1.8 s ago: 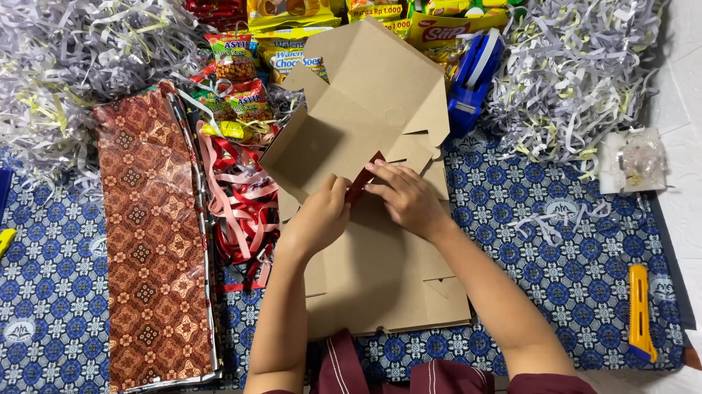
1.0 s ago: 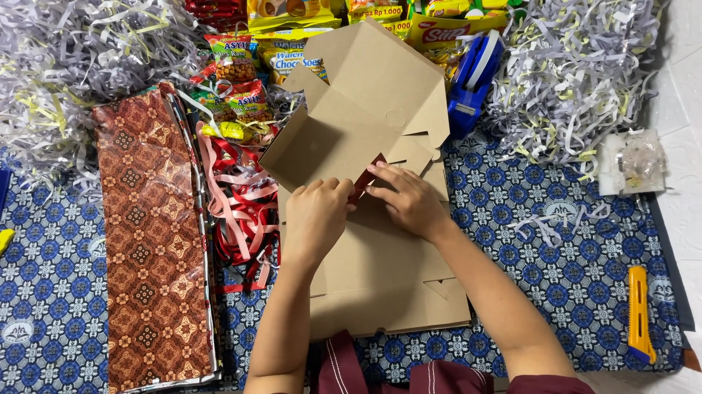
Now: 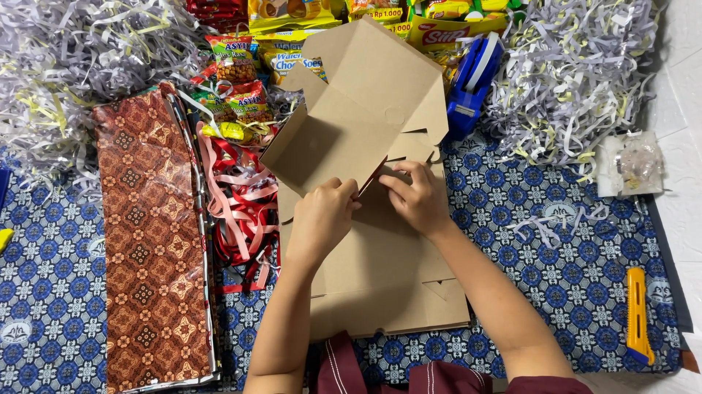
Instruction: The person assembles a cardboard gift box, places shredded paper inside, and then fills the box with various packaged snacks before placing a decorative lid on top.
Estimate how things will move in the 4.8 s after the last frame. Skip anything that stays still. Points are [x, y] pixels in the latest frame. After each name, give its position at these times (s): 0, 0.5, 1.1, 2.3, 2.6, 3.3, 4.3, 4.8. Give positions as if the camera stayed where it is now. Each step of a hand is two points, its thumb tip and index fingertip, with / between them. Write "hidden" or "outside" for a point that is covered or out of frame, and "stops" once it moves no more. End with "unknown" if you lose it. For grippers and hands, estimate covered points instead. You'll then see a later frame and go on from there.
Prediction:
cardboard gift box with floral lid: [346, 131] [346, 134] [346, 135] [348, 136] [350, 139] [353, 142] [359, 145] [364, 141]
left hand: [357, 204]/[351, 202] [351, 211]/[347, 209] [352, 197]/[347, 186] [354, 201]/[350, 198] [355, 203]/[354, 200] [357, 210]/[361, 202] [291, 165]/[292, 153] [346, 198]/[333, 186]
right hand: [392, 181]/[383, 181] [386, 189]/[375, 190] [387, 192]/[377, 192] [396, 171]/[393, 178] [388, 178]/[384, 181] [382, 189]/[371, 193] [372, 225]/[382, 188] [418, 169]/[416, 174]

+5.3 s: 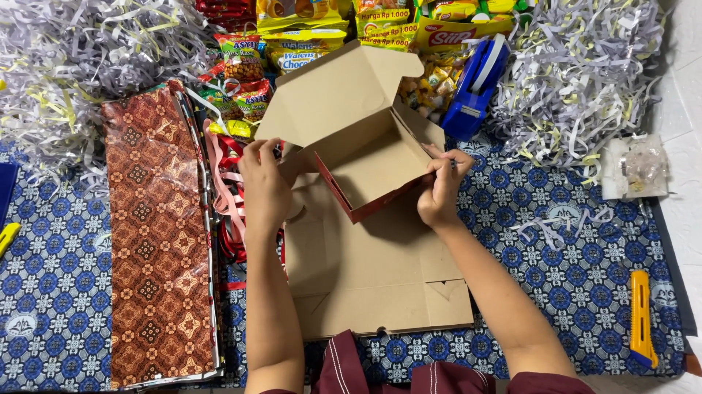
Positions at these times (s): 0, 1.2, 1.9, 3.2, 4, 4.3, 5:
left hand: [274, 182]/[277, 145] [347, 186]/[339, 180] [353, 181]/[343, 180] [355, 190]/[351, 194] [350, 186]/[344, 196] [336, 177]/[340, 190] [336, 164]/[325, 139]
right hand: [430, 167]/[431, 175] [366, 203]/[371, 176] [379, 188]/[376, 185] [380, 193]/[374, 193] [424, 180]/[397, 167] [406, 181]/[391, 191] [415, 173]/[414, 140]

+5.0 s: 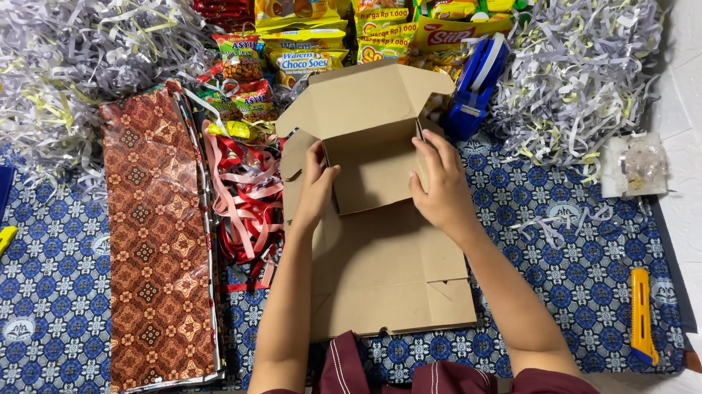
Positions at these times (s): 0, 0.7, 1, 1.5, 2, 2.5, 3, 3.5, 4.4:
cardboard gift box with floral lid: [371, 151] [375, 179] [375, 180] [369, 182] [376, 176] [377, 156] [378, 154] stops
left hand: [336, 164]/[325, 139] [338, 176]/[338, 163] [333, 169]/[333, 155] [326, 169]/[319, 149] [287, 161]/[277, 149] [377, 201]/[361, 168] [374, 193]/[360, 166] [369, 190]/[359, 174] [330, 166]/[328, 132]
right hand: [416, 173]/[414, 140] [385, 156]/[368, 140] [385, 157]/[367, 142] [392, 138]/[369, 129] [371, 214]/[357, 199] [379, 198]/[365, 175] [386, 190]/[381, 179] [387, 195]/[386, 185] [409, 159]/[406, 137]

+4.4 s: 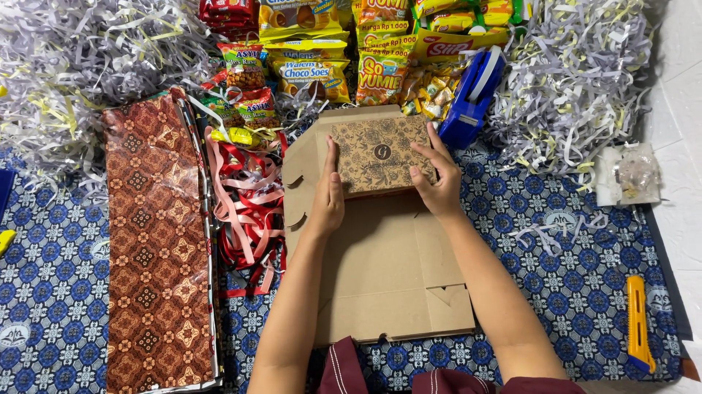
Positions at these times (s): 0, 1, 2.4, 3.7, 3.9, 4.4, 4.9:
cardboard gift box with floral lid: [382, 156] [382, 150] [385, 150] [382, 144] stops
left hand: [335, 172]/[334, 140] [377, 184]/[377, 177] [367, 181]/[357, 164] [377, 177]/[375, 172] [369, 177]/[369, 170] [356, 171]/[363, 166] [351, 177]/[354, 156]
right hand: [412, 167]/[409, 145] [389, 185]/[394, 174] [415, 174]/[409, 154] [393, 172]/[392, 169] [395, 171]/[399, 163] [417, 165]/[409, 153] [422, 172]/[412, 167]

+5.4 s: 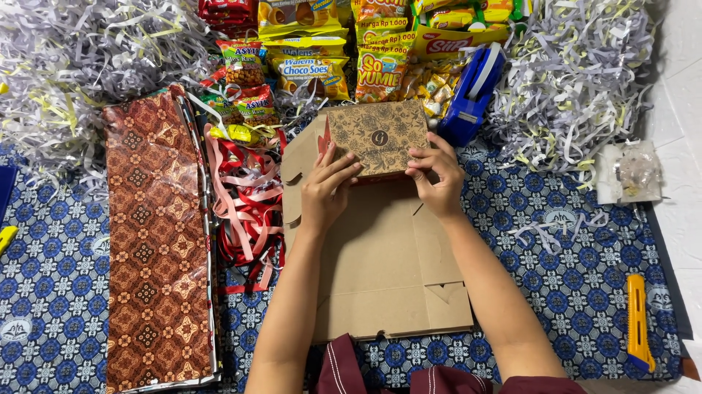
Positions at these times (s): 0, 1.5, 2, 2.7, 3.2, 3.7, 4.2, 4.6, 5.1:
cardboard gift box with floral lid: [378, 141] [374, 146] [380, 172] [389, 187] [386, 191] [384, 193] [380, 191] stops
left hand: [359, 176]/[362, 167] [332, 168]/[319, 134] [316, 187]/[311, 136] [340, 169]/[331, 155] [347, 175]/[347, 161] [337, 175]/[332, 161] [335, 173]/[328, 161] [335, 169]/[330, 158] [331, 168]/[335, 165]
right hand: [404, 167]/[409, 164] [383, 181]/[388, 165] [399, 173]/[402, 153] [396, 113]/[400, 110] [379, 166]/[371, 165] [362, 167]/[362, 164] [338, 167]/[340, 162] [348, 171]/[344, 155] [365, 168]/[354, 150]

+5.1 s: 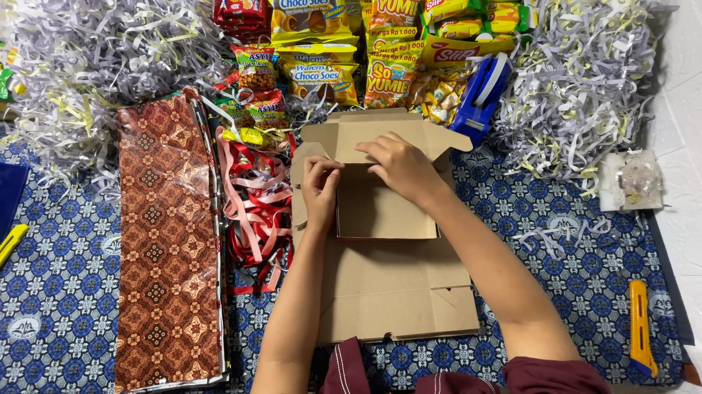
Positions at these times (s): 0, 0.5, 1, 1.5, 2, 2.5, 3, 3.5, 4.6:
bunch of white and yellow shredded paper: [567, 114] [567, 114] [567, 114] [567, 114] [565, 110] [566, 125] [562, 133] [552, 155] [550, 177]
left hand: [337, 170]/[341, 167] [335, 171]/[341, 167] [329, 170]/[334, 164] [323, 166]/[328, 161] [376, 172]/[360, 151] [535, 145]/[555, 173] [533, 202]/[531, 207] [527, 194]/[522, 203] [478, 269]/[470, 267]
right hand: [371, 170]/[361, 153] [390, 167]/[379, 153] [417, 158]/[414, 148] [471, 129]/[470, 113] [537, 151]/[540, 138] [525, 201]/[531, 176] [558, 183]/[506, 163] [581, 129]/[559, 125] [599, 158]/[590, 105]

